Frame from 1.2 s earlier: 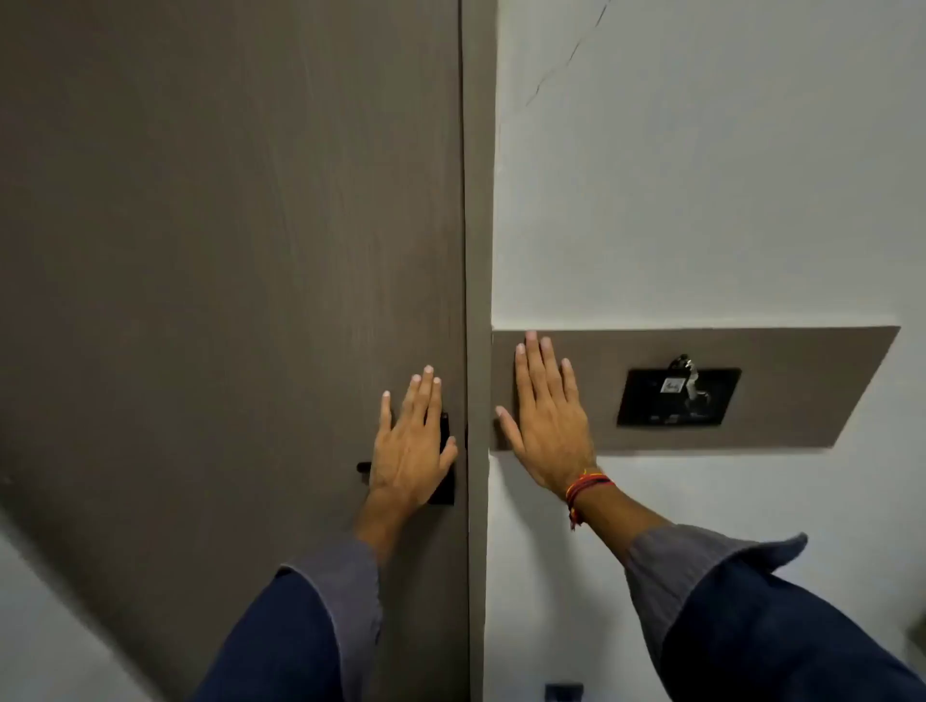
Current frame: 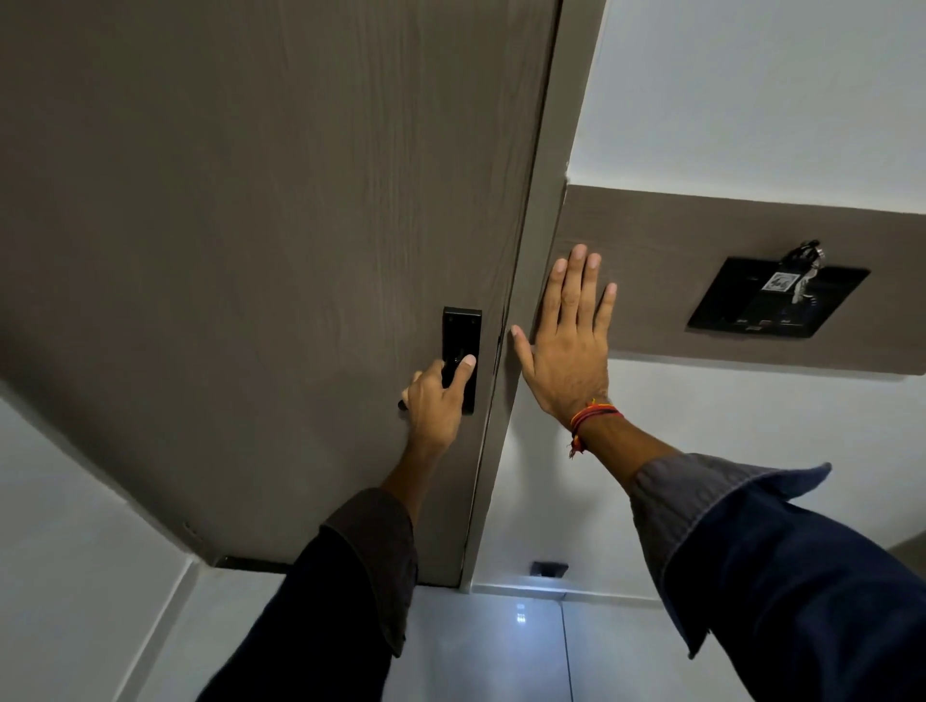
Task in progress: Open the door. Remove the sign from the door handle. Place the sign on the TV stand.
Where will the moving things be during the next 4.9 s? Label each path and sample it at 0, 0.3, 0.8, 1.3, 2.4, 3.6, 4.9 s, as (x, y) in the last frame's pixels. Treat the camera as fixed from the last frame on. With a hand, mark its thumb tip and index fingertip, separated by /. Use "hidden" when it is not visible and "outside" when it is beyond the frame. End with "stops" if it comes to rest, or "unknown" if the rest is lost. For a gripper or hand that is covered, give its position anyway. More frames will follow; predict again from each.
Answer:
brown wooden door with black lever handle: (297, 290) (290, 295) (275, 311) (254, 343) (181, 400) (257, 295) hidden
white door hanger sign: hidden hidden (623, 471) (623, 471) (487, 565) (649, 376) outside
left hand: (467, 362)/(455, 377) (474, 380)/(437, 399) (444, 427)/(425, 419) (438, 491)/(377, 473) (365, 613)/(284, 576) (453, 432)/(397, 407) outside
right hand: (519, 319)/(570, 264) (529, 326)/(573, 264) (558, 334)/(598, 264) (580, 344)/(612, 269) (394, 461)/(389, 462) (569, 292)/(569, 303) outside

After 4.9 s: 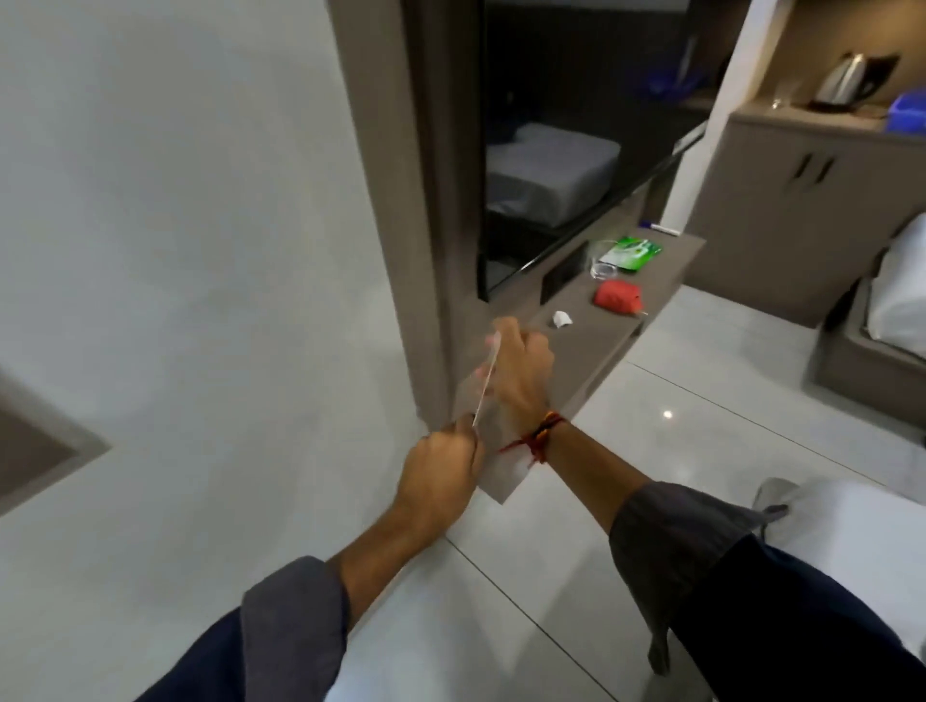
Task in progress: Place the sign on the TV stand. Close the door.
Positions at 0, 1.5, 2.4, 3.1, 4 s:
white door hanger sign: (486, 381) (505, 405) hidden hidden hidden
left hand: (473, 437)/(465, 439) (465, 425)/(449, 389) unknown
right hand: (498, 328)/(487, 349) (498, 405)/(498, 390) unknown

